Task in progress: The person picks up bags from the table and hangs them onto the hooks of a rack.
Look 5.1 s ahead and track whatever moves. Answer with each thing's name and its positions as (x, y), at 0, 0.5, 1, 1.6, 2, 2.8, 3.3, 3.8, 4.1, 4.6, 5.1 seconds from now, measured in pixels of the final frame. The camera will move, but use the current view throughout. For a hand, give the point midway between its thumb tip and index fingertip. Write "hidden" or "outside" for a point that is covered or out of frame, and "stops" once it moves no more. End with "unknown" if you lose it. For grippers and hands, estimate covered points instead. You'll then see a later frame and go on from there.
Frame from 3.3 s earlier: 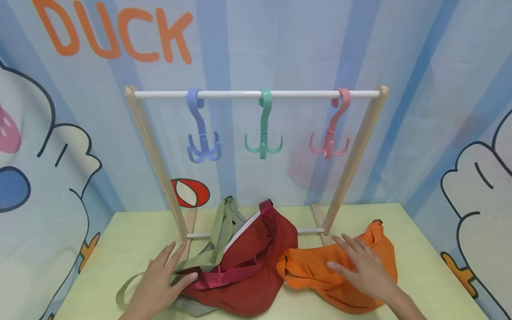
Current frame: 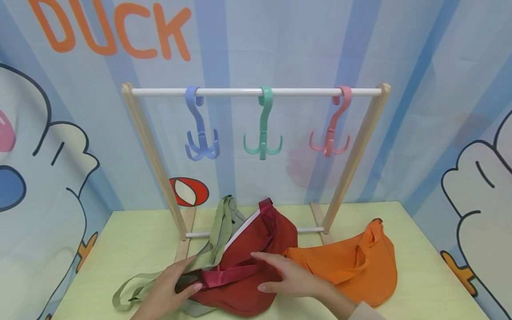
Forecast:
olive green waist bag: (218, 247) (218, 247) (218, 247) (218, 247) (218, 247) (212, 252) (211, 254) stops
left hand: (204, 261) (204, 262) (204, 263) (206, 264) (206, 265) (208, 266) (211, 268) stops
right hand: (255, 261) (246, 261) (235, 262) (226, 263) (224, 262) (220, 256) (219, 258) (222, 253) stops

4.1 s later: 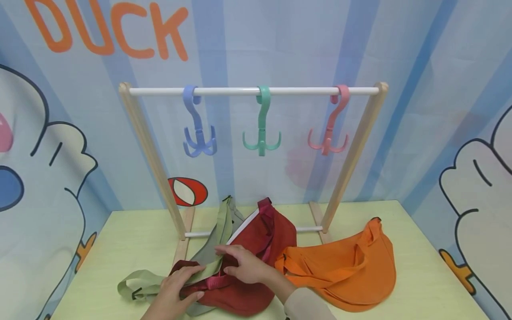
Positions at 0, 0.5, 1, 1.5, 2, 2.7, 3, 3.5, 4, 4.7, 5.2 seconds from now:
left hand: (210, 269) (210, 269) (209, 270) (209, 270) (203, 265) (200, 261) (196, 261) (195, 262) (194, 261) (193, 259) (189, 256)
right hand: (222, 251) (224, 251) (223, 250) (222, 250) (223, 248) (225, 245) (228, 243) (230, 242) (231, 242) (232, 240) (232, 237)

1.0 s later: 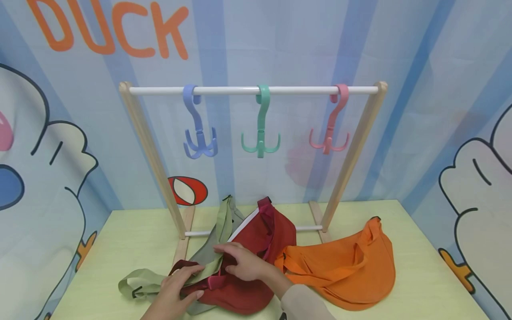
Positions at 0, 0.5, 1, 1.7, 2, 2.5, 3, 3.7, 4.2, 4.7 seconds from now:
left hand: (209, 269) (209, 269) (203, 264) (200, 260) (196, 260) (195, 261) (194, 260) (193, 258) (190, 255) (190, 253)
right hand: (223, 249) (222, 249) (223, 247) (225, 244) (228, 242) (229, 241) (231, 241) (232, 239) stops

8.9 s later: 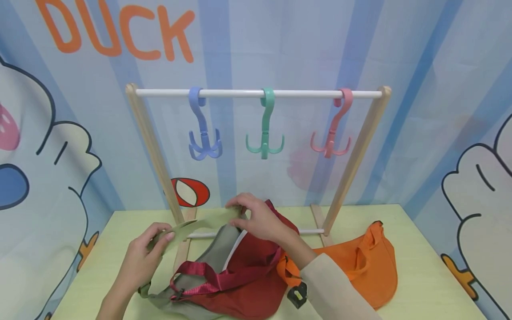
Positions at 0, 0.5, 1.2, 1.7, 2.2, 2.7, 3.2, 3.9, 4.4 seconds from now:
left hand: (180, 227) (181, 226) (181, 224) (181, 219) (180, 215) (178, 210) (180, 209) (179, 202) (176, 199)
right hand: (230, 212) (228, 208) (228, 206) (228, 202) (227, 199) (226, 196) (226, 193) (227, 189) (226, 188)

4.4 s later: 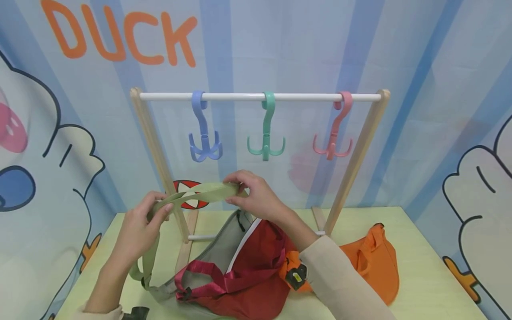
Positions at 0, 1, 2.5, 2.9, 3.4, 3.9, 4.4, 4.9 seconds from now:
olive green waist bag: (213, 254) (211, 253) (207, 252) (205, 251) (203, 252) (200, 251) stops
left hand: (178, 200) (177, 194) (178, 183) (176, 180) (177, 175) (177, 170) (177, 165) (177, 162)
right hand: (227, 189) (227, 185) (228, 176) (228, 173) (229, 170) (229, 167) (229, 164) (229, 161)

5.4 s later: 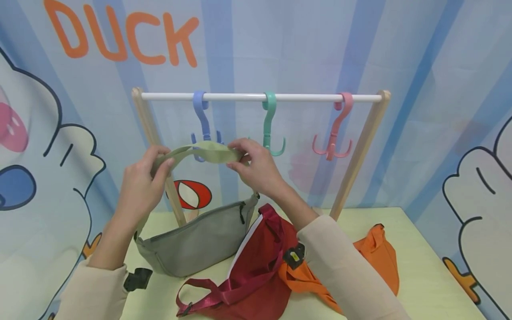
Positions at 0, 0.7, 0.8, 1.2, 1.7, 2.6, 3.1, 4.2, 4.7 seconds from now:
olive green waist bag: (199, 244) (198, 241) (198, 241) (198, 239) (199, 236) (199, 233) (200, 230) (201, 227) (200, 226)
left hand: (179, 158) (180, 154) (180, 154) (179, 151) (179, 147) (179, 144) stops
right hand: (229, 157) (230, 152) (230, 151) (230, 149) (230, 145) (231, 140) (233, 137) stops

